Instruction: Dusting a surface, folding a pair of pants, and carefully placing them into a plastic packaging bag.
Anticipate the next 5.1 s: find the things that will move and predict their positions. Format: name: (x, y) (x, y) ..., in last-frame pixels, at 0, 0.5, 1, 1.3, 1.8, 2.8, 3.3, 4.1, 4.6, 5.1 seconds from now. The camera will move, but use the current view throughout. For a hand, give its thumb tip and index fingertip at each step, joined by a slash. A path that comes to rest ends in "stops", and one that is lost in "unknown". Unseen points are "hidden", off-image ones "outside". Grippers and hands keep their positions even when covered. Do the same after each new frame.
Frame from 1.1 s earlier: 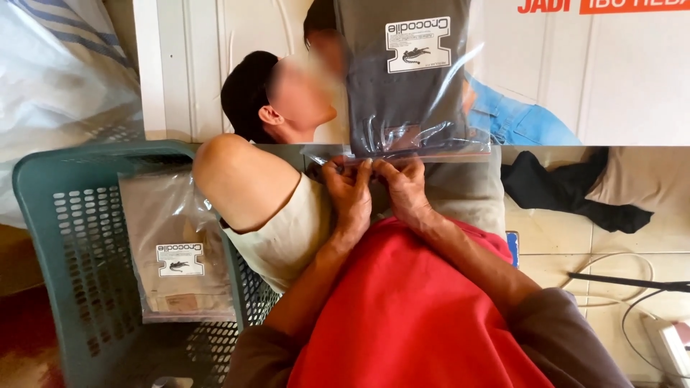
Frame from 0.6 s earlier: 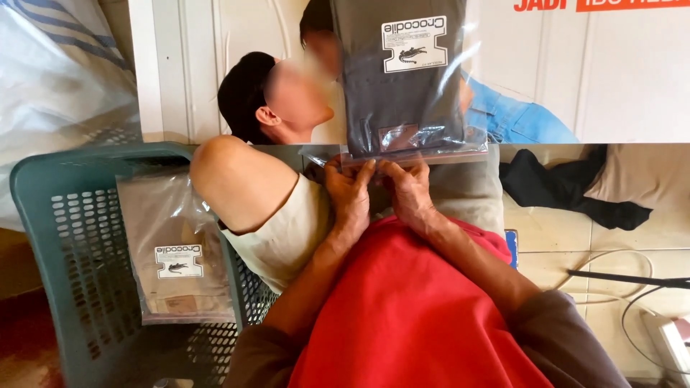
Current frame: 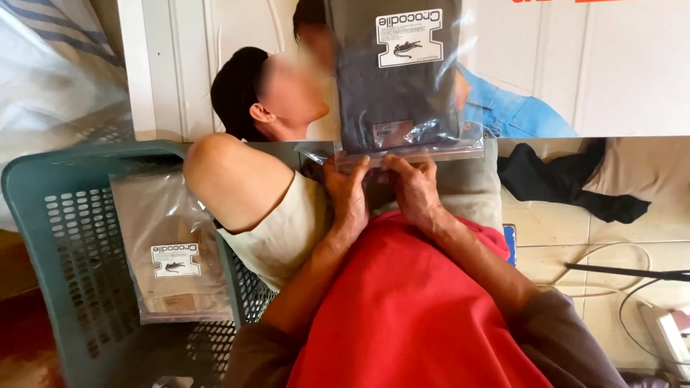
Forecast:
dark folded pants in clear plastic bag: (402, 59) (400, 60) (398, 62) (400, 60) (395, 63) (393, 64) (390, 63) (382, 29) outside (384, 6)
left hand: (367, 156)/(341, 153) (377, 158)/(354, 153) (389, 158)/(368, 153) (388, 157)/(369, 154) (395, 162)/(374, 149) (403, 161)/(389, 150) (405, 161)/(392, 154) (376, 118)/(365, 119) (364, 115)/(327, 106) (397, 131)/(395, 105)
right hand: (383, 158)/(388, 160) (384, 160)/(384, 164) (392, 157)/(396, 156) (391, 158)/(393, 161) (402, 158)/(407, 156) (410, 161)/(415, 161) (419, 155)/(424, 155) (422, 113)/(430, 117) (443, 74)/(474, 54) (396, 106)/(426, 62)

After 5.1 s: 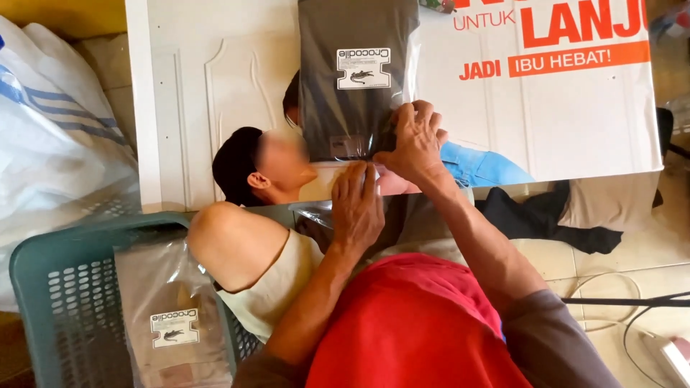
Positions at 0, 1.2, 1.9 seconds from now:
left hand: (378, 184)/(374, 162) (371, 181)/(352, 156) (322, 183)/(303, 160)
right hand: (377, 160)/(399, 122) (408, 146)/(432, 114) (402, 151)/(430, 111)

